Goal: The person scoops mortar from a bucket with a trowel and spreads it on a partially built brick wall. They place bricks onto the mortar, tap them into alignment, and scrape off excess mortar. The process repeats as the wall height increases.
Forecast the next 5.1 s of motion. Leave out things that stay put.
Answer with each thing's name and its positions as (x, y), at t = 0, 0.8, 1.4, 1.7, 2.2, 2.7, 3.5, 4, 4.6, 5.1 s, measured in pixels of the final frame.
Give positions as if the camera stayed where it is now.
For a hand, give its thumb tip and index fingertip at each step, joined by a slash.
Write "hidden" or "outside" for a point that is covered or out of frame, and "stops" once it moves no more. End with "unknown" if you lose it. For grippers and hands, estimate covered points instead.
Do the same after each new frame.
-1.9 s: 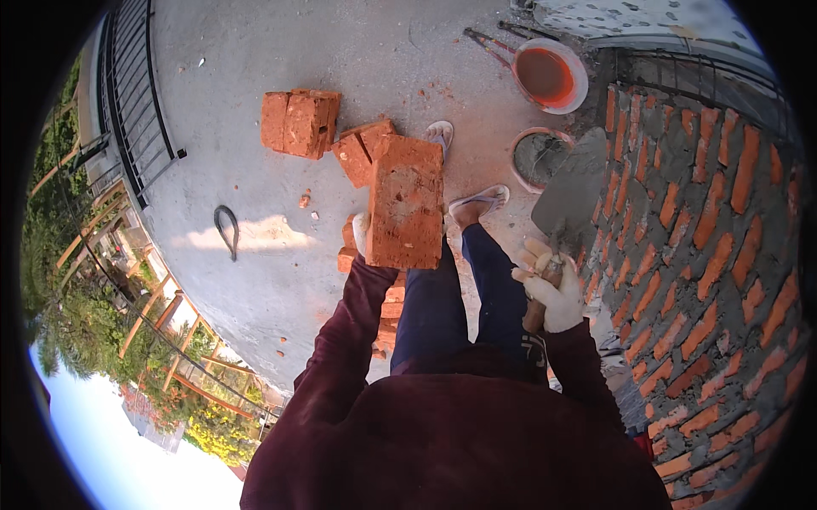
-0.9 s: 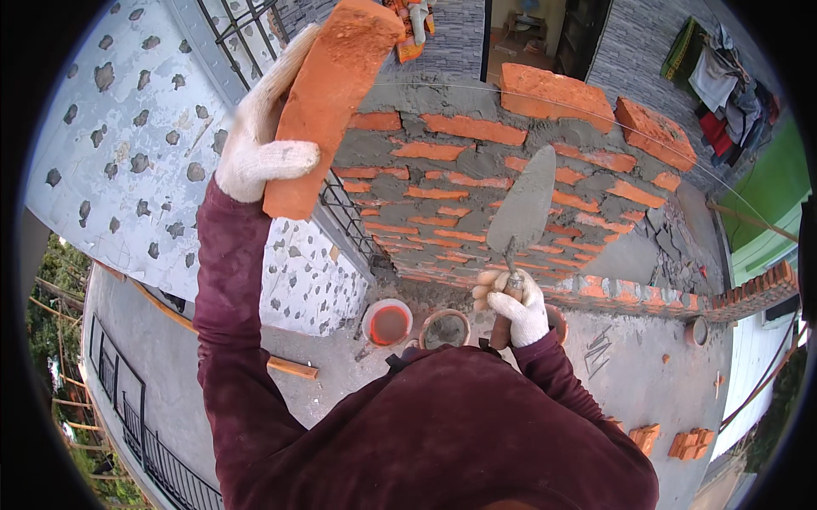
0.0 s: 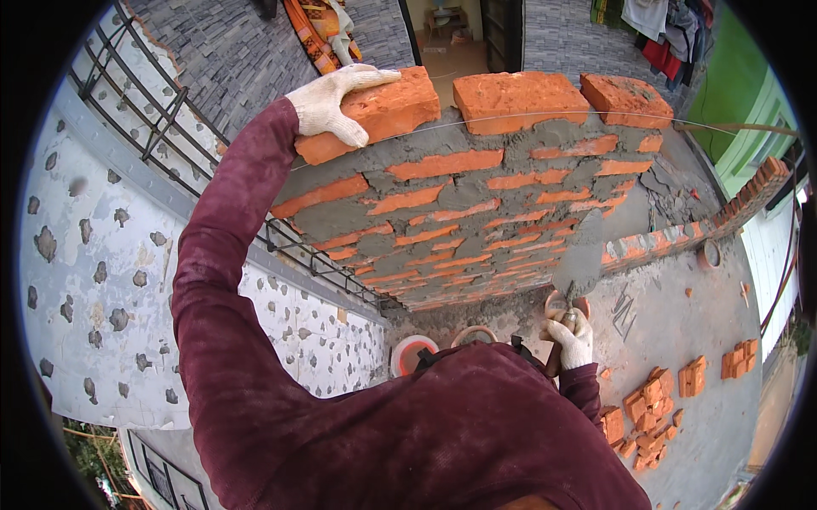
steel trowel with wooden handle: (576, 278) (567, 241) (394, 11) (381, 75) (366, 79) (316, 101) (337, 103) (364, 89) (389, 82) (389, 79)
whole orange brick: (370, 115) (372, 122) (375, 119) (375, 127) (364, 133) (358, 138) (356, 138) (372, 129) (389, 128) (390, 124)
left hand: (355, 147)/(395, 73) (360, 167)/(402, 85) (339, 152)/(353, 91) (331, 161)/(350, 100) (310, 173)/(314, 122) (317, 177)/(307, 130) (335, 171)/(311, 136) (345, 162)/(321, 124) (356, 161)/(351, 104) (355, 159)/(357, 100)
right hand: (553, 323)/(553, 315) (566, 299)/(560, 288) outside (337, 24)/(347, 30) (324, 26)/(331, 30) (264, 59)/(271, 60) (295, 51)/(305, 54) (317, 39)/(328, 42) (345, 24)/(357, 34) (341, 26)/(354, 36)

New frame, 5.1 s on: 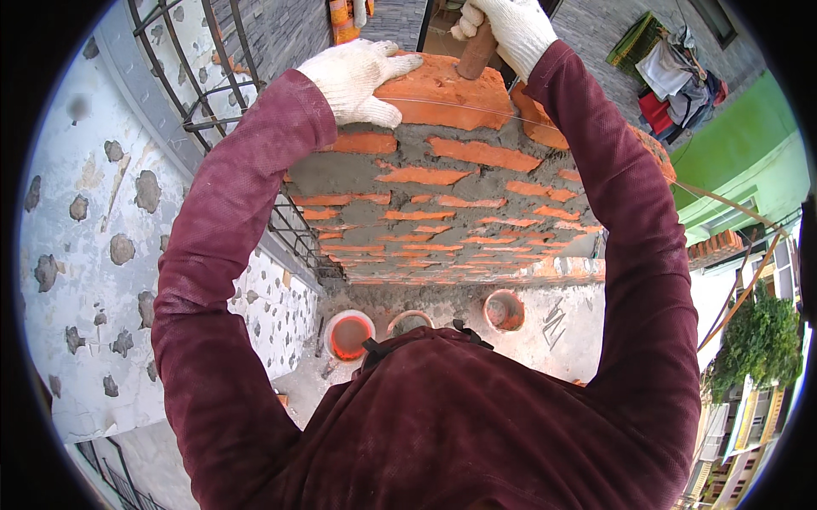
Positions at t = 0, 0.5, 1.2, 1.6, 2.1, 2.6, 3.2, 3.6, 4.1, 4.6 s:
steel trowel with wooden handle: (477, 51) (477, 49) (453, 14) (481, 9) (475, 47) (455, 42) (447, 36) (455, 16) (552, 196) (405, 205)
left hand: (389, 115)/(414, 54) (379, 112)/(407, 51) (364, 114)/(388, 62) (364, 118)/(378, 61) (366, 119)/(378, 62) (371, 117)/(381, 62) (372, 117)/(386, 62) (360, 121)/(378, 62) (404, 48)/(400, 36) (391, 66)/(346, 75)
right hand: outside outside outside outside outside/(468, 4) outside outside outside (552, 222)/(536, 251) (431, 271)/(437, 252)

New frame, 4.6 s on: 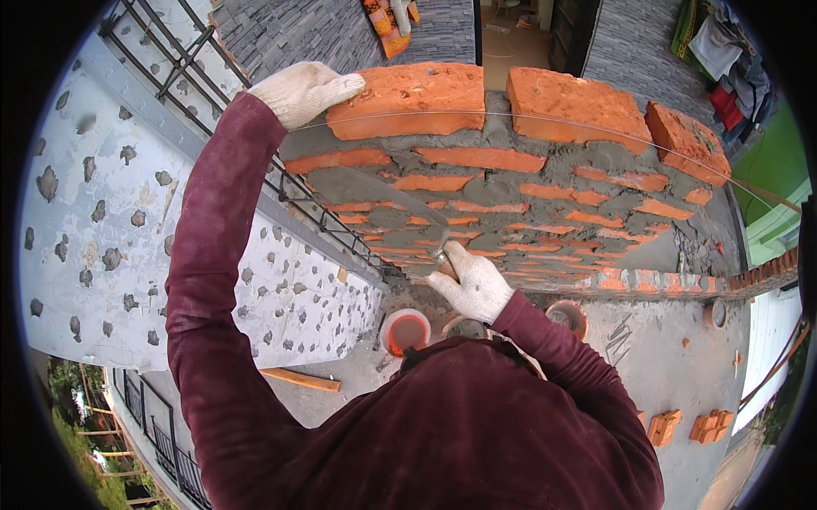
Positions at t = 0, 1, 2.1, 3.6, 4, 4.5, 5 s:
steel trowel with wooden handle: (411, 212) (530, 48) hidden (332, 44) (364, 58) (358, 65) (361, 64)
left hand: (362, 86)/(340, 97) (345, 141)/(340, 98) (358, 126)/(350, 91) (325, 146)/(310, 113) (359, 130)/(354, 99) stops
right hand: (433, 277)/(446, 259) (546, 156)/(545, 126) unknown

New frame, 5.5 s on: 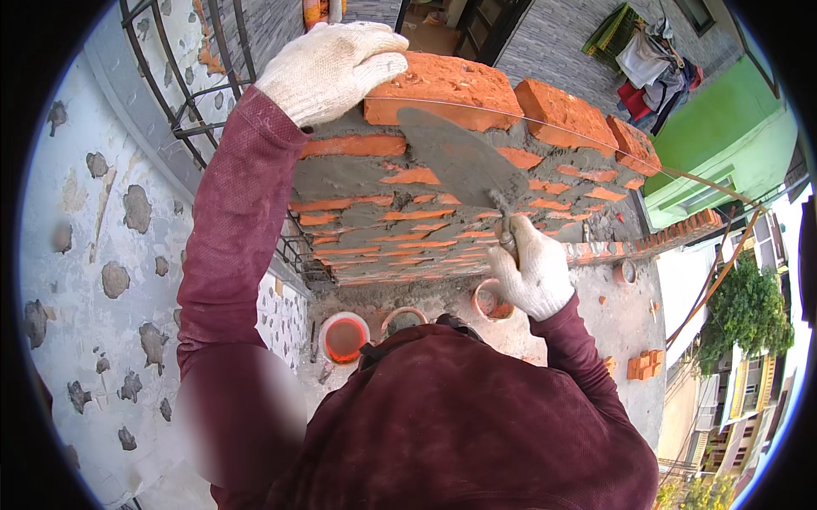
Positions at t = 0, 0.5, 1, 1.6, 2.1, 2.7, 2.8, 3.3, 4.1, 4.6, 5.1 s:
steel trowel with wooden handle: (483, 178) (482, 172) (470, 227) (483, 243) (484, 283) (476, 302) (478, 302) (443, 336) (492, 415) (546, 405) (528, 403)
left hand: (393, 63)/(389, 44) (405, 75)/(391, 60) (437, 83)/(410, 71) (425, 1)/(362, 35) (570, 72)/(413, 45) (446, 416)/(441, 419) (454, 415)/(451, 417) (506, 397)/(502, 392) (573, 355)/(569, 353) (564, 381)/(563, 380) (559, 416)/(563, 414)
right hand: (494, 246)/(509, 232) (497, 218)/(508, 205) (497, 263)/(498, 241) (502, 266)/(498, 247) (497, 298)/(494, 287) (495, 312)/(497, 299) (495, 312)/(496, 300) (464, 329)/(461, 324) (506, 396)/(504, 394) (559, 394)/(552, 393) (545, 396)/(538, 394)

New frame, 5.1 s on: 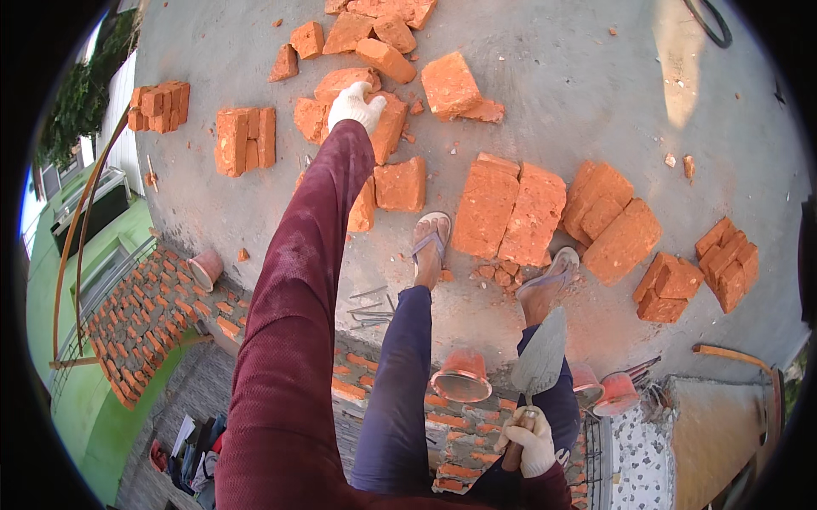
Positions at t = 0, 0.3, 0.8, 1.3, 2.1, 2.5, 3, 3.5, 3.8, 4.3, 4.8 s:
steel trowel with wooden handle: (536, 375) (546, 355) (556, 348) (545, 343) (553, 344) (567, 342) (653, 484) outside outside outside outside
small broken brick piece: (394, 33) (394, 33) (407, 32) (549, 87) (646, 135) (643, 132) outside outside outside outside outside
left hand: (388, 97)/(372, 85) (405, 47)/(370, 29) (402, 34)/(386, 20) (479, 94)/(472, 52) (634, 141)/(614, 99) (644, 140)/(620, 105) (619, 507)/(653, 445) outside outside outside outside
right hand: (512, 428)/(518, 417) (522, 405)/(529, 395) (527, 397)/(531, 387) (503, 399)/(511, 387) (528, 390)/(528, 382) (539, 390)/(540, 380) outside/(632, 494) outside outside outside outside

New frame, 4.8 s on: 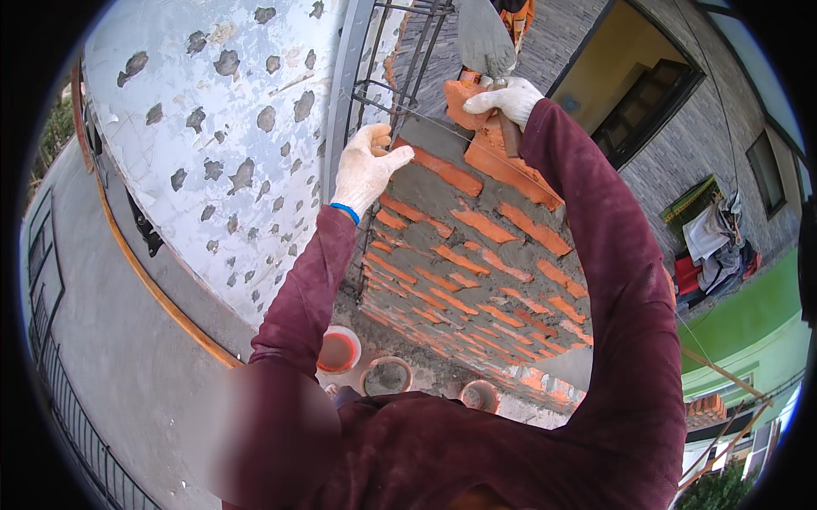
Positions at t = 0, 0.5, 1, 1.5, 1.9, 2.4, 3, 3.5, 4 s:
steel trowel with wooden handle: (492, 61) (484, 81) (478, 87) (466, 77) (472, 74) (492, 80) (466, 91) (490, 73) (463, 66)
small broken brick piece: (468, 102) (462, 104) (454, 116) (446, 117) (440, 117) stops
left hand: (412, 152)/(386, 131) (354, 138)/(342, 122) (402, 147)/(382, 120) (455, 142)/(421, 120) (448, 142)/(420, 121) (444, 145)/(413, 128) stops
right hand: (470, 105)/(474, 91) (459, 100)/(465, 99) (456, 115)/(461, 107) (451, 117)/(455, 110) (457, 87)/(469, 98) (492, 87)/(503, 97) (471, 114)/(492, 107) (477, 83)/(495, 86) (487, 43)/(492, 44)

